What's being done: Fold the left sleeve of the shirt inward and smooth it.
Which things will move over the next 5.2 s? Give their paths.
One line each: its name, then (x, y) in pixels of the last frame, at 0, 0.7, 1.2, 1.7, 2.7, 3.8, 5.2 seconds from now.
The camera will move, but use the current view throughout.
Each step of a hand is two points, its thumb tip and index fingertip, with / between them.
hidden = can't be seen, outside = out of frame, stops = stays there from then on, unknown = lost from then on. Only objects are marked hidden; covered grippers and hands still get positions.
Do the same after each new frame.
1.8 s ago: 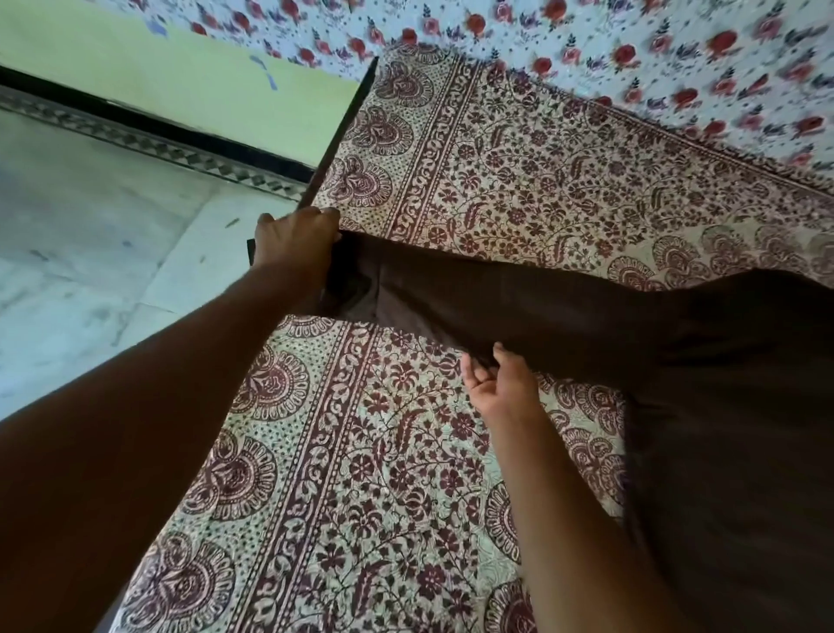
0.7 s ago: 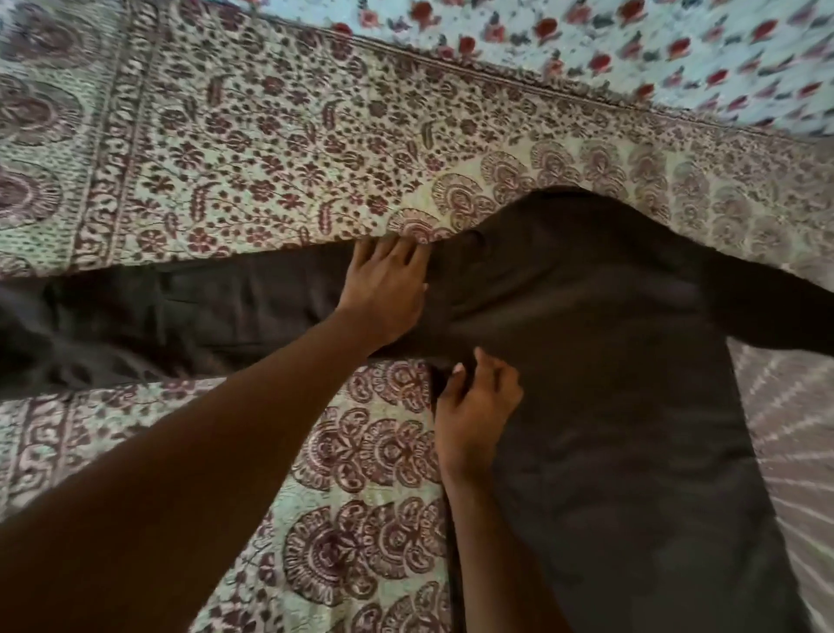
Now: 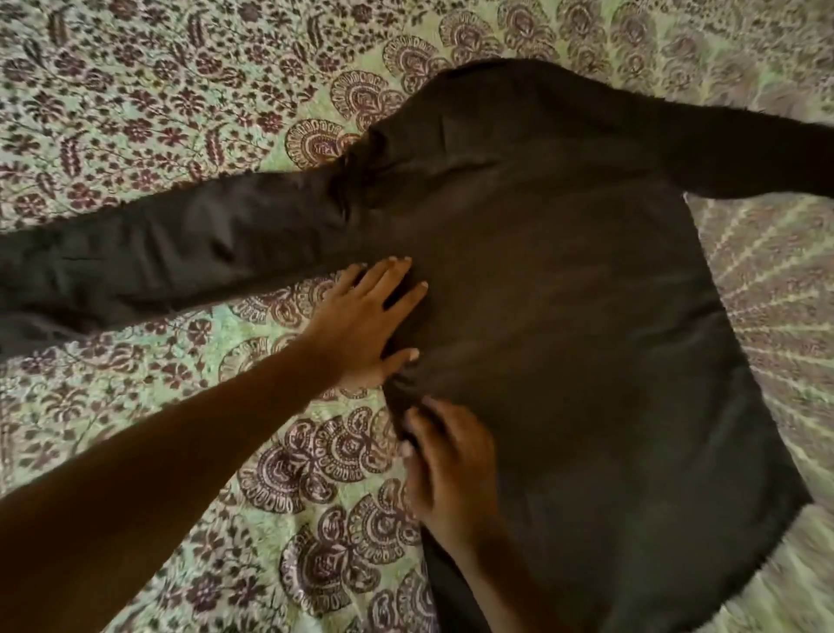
dark brown long-sleeved shirt: (554, 313) (581, 384) (613, 406) (627, 407) (582, 402) (360, 301) (542, 278)
left hand: (414, 353)/(418, 288) (480, 571)/(475, 487) (512, 546)/(496, 477) outside/(484, 547) outside/(381, 619) outside (238, 263)/(203, 178)
right hand: (410, 448)/(415, 413) (539, 542)/(547, 503) outside/(535, 615) (621, 620)/(659, 567) outside/(465, 597) (2, 365)/(25, 346) (431, 196)/(438, 184)

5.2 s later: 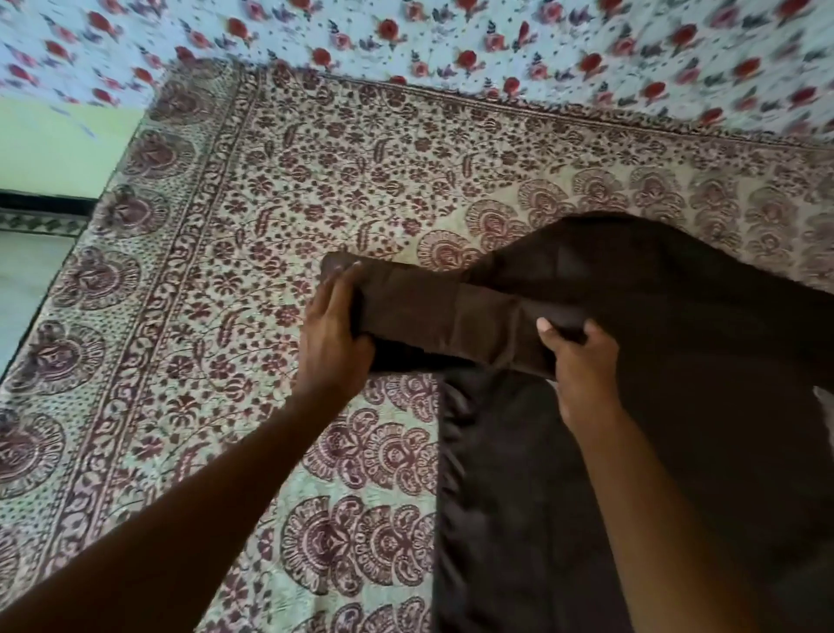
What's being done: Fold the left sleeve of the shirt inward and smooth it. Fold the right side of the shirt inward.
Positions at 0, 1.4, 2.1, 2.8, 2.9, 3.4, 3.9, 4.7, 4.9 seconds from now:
dark brown long-sleeved shirt: (632, 431) (624, 431) (620, 427) (649, 445) (643, 448) (684, 498) (776, 631) outside outside
left hand: (358, 338)/(356, 267) (775, 374)/(740, 301) (703, 350)/(694, 309) (642, 438)/(620, 395) (630, 461)/(618, 418) outside outside outside outside
right hand: (536, 322)/(545, 314) (809, 346)/(797, 329) (773, 349)/(771, 325) (705, 387)/(689, 350) (704, 374)/(701, 348) (635, 444)/(648, 404) outside outside outside

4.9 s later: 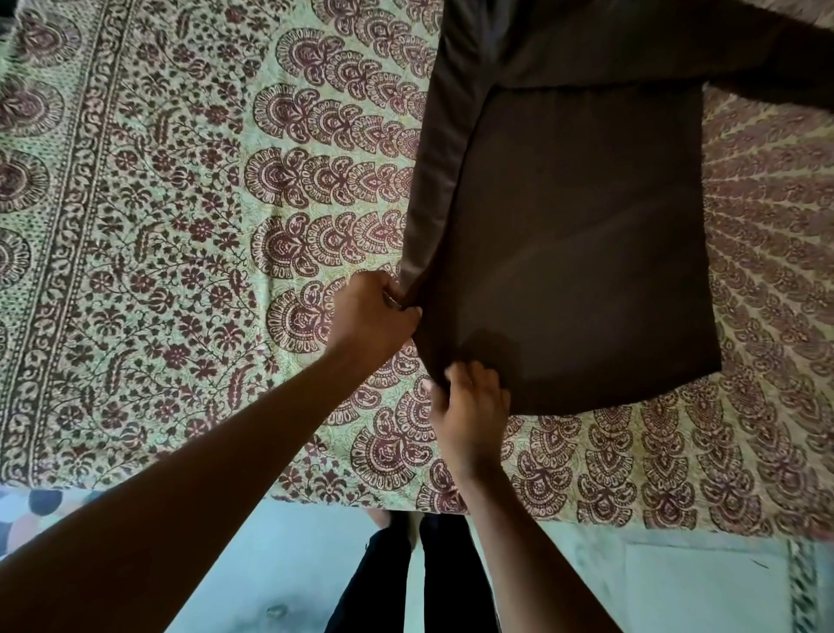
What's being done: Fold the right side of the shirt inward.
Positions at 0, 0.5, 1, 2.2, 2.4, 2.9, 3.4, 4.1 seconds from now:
dark brown long-sleeved shirt: (567, 183) (588, 190) (593, 188) (589, 178) (584, 181) (567, 187) (573, 179) (577, 174)
left hand: (412, 309)/(404, 304) (510, 319)/(503, 310) (470, 257)/(465, 259) (452, 284)/(442, 256) (465, 377)/(441, 327) (423, 366)/(425, 331) (447, 366)/(437, 361) (454, 368)/(447, 301)
right hand: (432, 386)/(448, 382) (469, 380)/(485, 371) (509, 334)/(519, 348) (493, 340)/(503, 352) (484, 331)/(493, 342) (462, 347)/(474, 360) (477, 364)/(493, 362) (466, 316)/(464, 286)

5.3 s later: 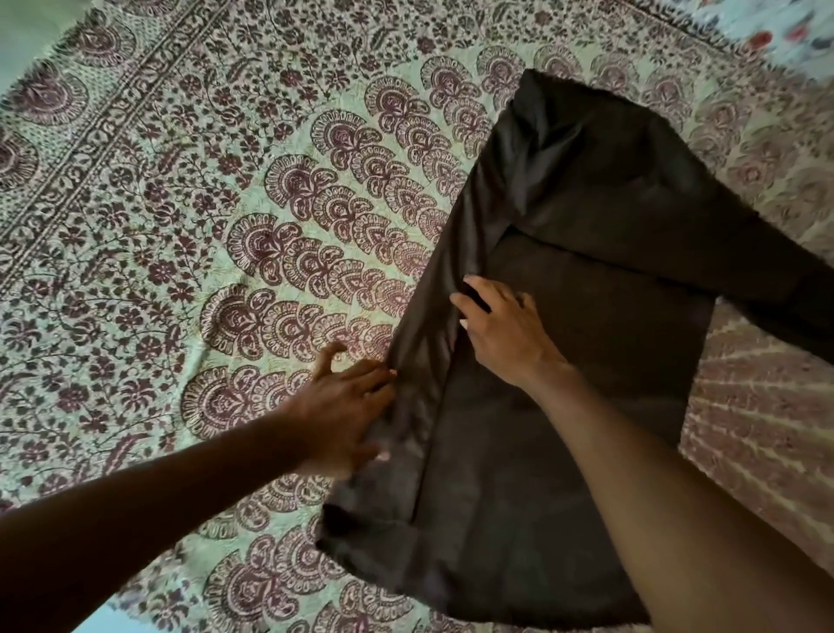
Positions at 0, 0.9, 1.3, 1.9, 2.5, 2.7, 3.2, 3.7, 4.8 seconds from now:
dark brown long-sleeved shirt: (560, 339) (569, 282) (570, 242) (569, 244) (559, 262) (573, 262) (572, 271) (563, 307) (582, 299)
left hand: (383, 456)/(387, 396) (453, 285)/(470, 237) (477, 241)/(500, 170) (465, 269)/(495, 171) (467, 302)/(470, 249) (463, 316)/(464, 265) (445, 348)/(442, 301) (405, 452)/(406, 387) (528, 279)/(530, 221)
right hand: (468, 321)/(460, 295) (547, 152)/(555, 127) (534, 88)/(556, 122) (561, 84)/(572, 88) (551, 175)/(546, 154) (473, 215)/(464, 188) (448, 260)/(451, 217) (456, 311)/(460, 265) (623, 260)/(627, 244)

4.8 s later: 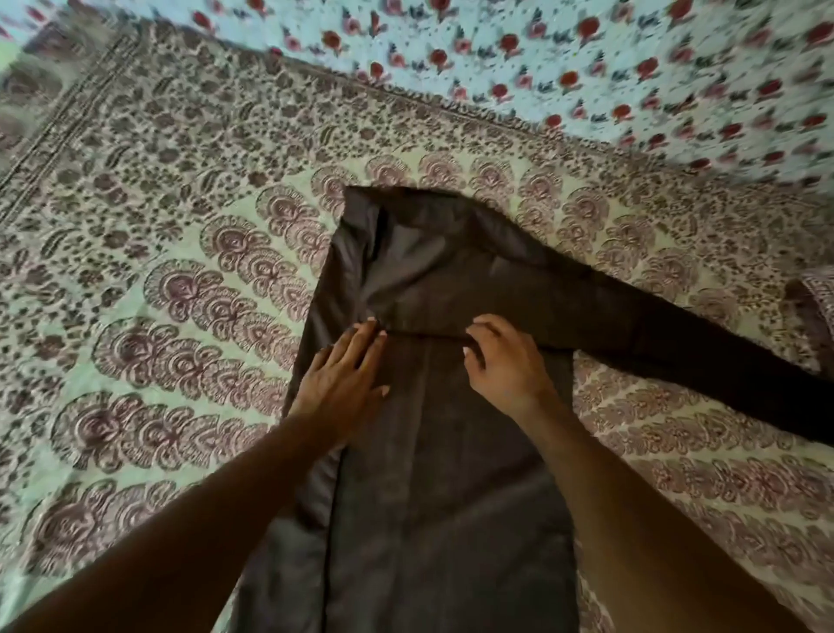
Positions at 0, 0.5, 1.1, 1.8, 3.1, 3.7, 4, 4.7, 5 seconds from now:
dark brown long-sleeved shirt: (443, 398) (454, 374) (460, 373) (440, 421) (445, 447) (431, 471) (434, 459) (438, 437) (447, 405)
left hand: (388, 392)/(379, 334) (409, 392)/(404, 299) (412, 390)/(407, 300) (432, 379)/(436, 379) (387, 485)/(384, 424) (335, 620)/(346, 525) outside/(336, 521) (350, 376)/(345, 332) (382, 271)/(373, 247)
right hand: (470, 352)/(473, 334) (546, 302)/(542, 252) (516, 334)/(515, 323) (488, 388)/(520, 375) (425, 522)/(432, 515) (364, 614)/(374, 576) (357, 622)/(359, 603) (414, 398)/(447, 385) (421, 364)/(431, 368)

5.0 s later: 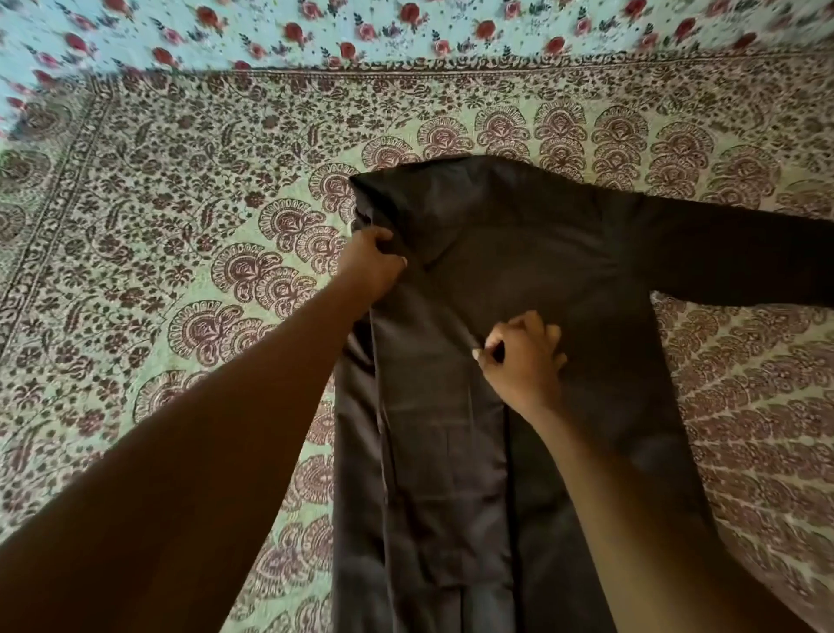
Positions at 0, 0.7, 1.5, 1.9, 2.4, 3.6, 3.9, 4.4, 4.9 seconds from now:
dark brown long-sleeved shirt: (515, 392) (518, 365) (520, 411) (518, 432) (520, 453) (513, 467) (515, 467) (510, 462) (517, 462)
left hand: (405, 260)/(389, 237) (389, 217)/(383, 198) (412, 422)/(410, 399) (420, 622)/(407, 489) (400, 583)/(387, 536) outside/(413, 593) outside/(398, 581) outside/(399, 574) outside/(406, 575)
right hand: (474, 353)/(486, 355) (494, 350)/(503, 350) (454, 485)/(456, 452) (467, 632)/(473, 595) outside outside (437, 578)/(424, 518) (445, 572)/(447, 531) outside

